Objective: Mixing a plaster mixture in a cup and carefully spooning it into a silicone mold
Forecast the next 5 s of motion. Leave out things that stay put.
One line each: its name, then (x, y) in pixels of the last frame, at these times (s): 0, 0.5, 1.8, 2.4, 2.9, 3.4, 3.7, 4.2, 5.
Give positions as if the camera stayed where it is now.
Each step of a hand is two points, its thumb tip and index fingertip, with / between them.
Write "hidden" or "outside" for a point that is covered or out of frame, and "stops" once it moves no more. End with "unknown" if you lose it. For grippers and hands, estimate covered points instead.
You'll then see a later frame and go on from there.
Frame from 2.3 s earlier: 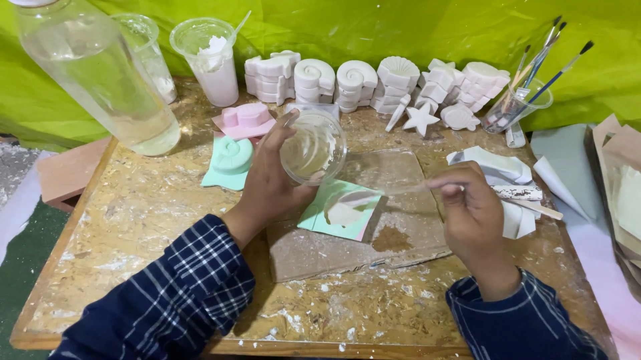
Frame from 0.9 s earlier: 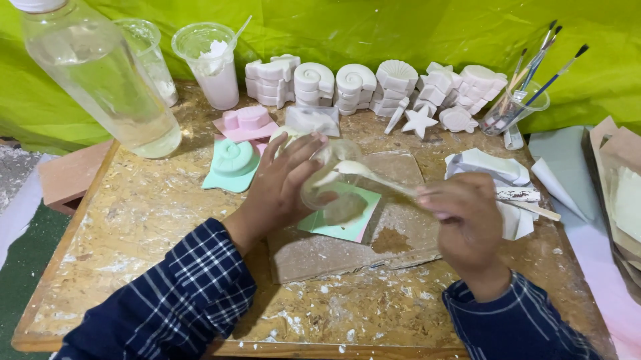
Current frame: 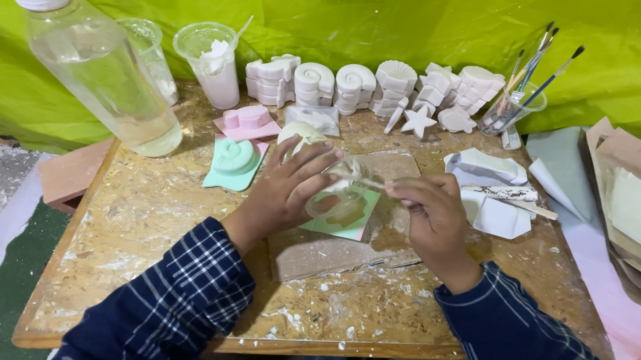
clear plastic mixing cup: (337, 190) (328, 161) (300, 143) (303, 145) (303, 146) (303, 146) (303, 144) (302, 145) (333, 192)
clear plastic spoon: (369, 183) (359, 178) (383, 203) (379, 204) (378, 202) (384, 189) (384, 187) (384, 183) (369, 186)
left hand: (344, 195)/(338, 177) (337, 182)/(323, 147) (317, 169)/(273, 128) (317, 169)/(278, 133) (320, 169)/(279, 130) (313, 170)/(277, 131) (310, 169)/(277, 131) (316, 169)/(278, 130) (340, 200)/(340, 180)
right hand: (405, 194)/(389, 194) (412, 179)/(394, 176) (426, 202)/(409, 206) (419, 202)/(403, 207) (418, 200)/(401, 206) (433, 180)/(417, 187) (436, 173)/(421, 183) (439, 169)/(426, 177) (406, 207)/(391, 208)

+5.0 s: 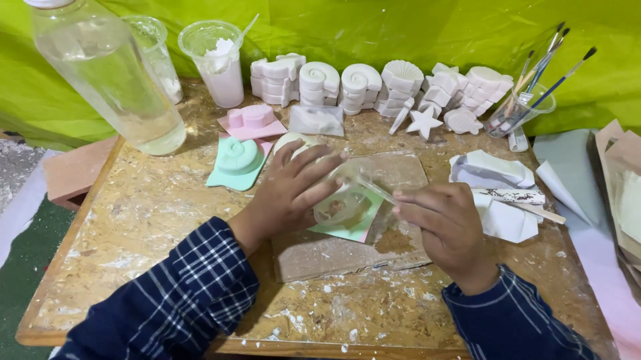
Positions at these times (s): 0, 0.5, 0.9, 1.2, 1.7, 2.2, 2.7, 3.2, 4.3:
clear plastic spoon: (375, 188) (364, 200) (353, 202) (354, 201) (351, 199) (355, 194) stops
left hand: (345, 202)/(346, 182) (349, 215)/(346, 196) (346, 214)/(339, 188) (349, 218)/(344, 192) (344, 216)/(328, 179) (351, 218)/(333, 184) (348, 212)/(327, 177) (347, 213)/(331, 181) (350, 219)/(340, 193)
right hand: (412, 210)/(397, 211) (383, 219)/(371, 217) (372, 217)/(357, 215) (366, 213)/(353, 211) (364, 213)/(348, 207) (364, 210)/(354, 201) (367, 212)/(354, 203) stops

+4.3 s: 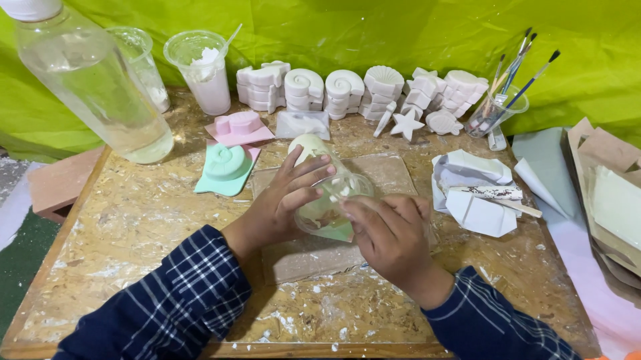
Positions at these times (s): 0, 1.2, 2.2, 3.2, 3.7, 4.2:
clear plastic mixing cup: (333, 200) (329, 198) (312, 164) (294, 151) stops
clear plastic spoon: (340, 196) (351, 194) (353, 183) (380, 193) stops
left hand: (337, 219)/(324, 194) (333, 212)/(322, 192) (321, 183)/(308, 145) (306, 174)/(270, 130) (310, 170)/(266, 132) (310, 177)/(273, 135)
right hand: (351, 210)/(343, 204) (374, 201)/(363, 200) (399, 181)/(383, 180) (432, 177)/(420, 181) stops

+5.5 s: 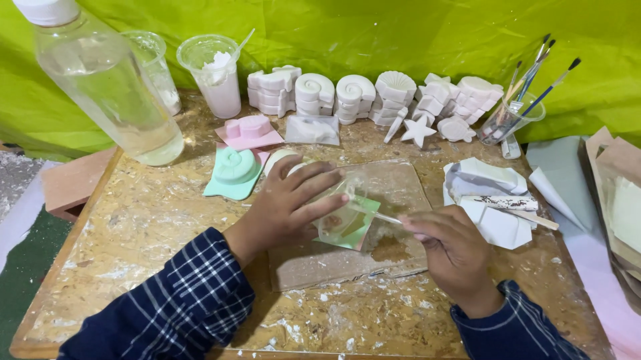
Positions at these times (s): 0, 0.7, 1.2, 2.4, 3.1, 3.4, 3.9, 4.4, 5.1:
clear plastic mixing cup: (338, 208) (340, 215) (335, 189) (307, 161) (306, 161) (307, 161) (307, 160) (308, 161) (293, 151)
clear plastic spoon: (378, 215) (376, 212) (374, 199) (385, 199) (385, 196) (385, 197) (383, 196) (386, 193) hidden
left hand: (331, 212)/(345, 196) (340, 224)/(352, 209) (333, 205)/(336, 168) (314, 180)/(288, 132) (315, 181)/(286, 134) (317, 180)/(288, 133) (316, 179)/(286, 133) (318, 179)/(287, 132) (319, 178)/(265, 121)
right hand: (416, 229)/(407, 223) (409, 220)/(400, 222) (432, 196)/(418, 196) (434, 192)/(424, 194) (438, 189)/(428, 189) (435, 192)/(424, 191) (433, 190)/(422, 189) (438, 190)/(426, 187) (423, 212)/(423, 176)

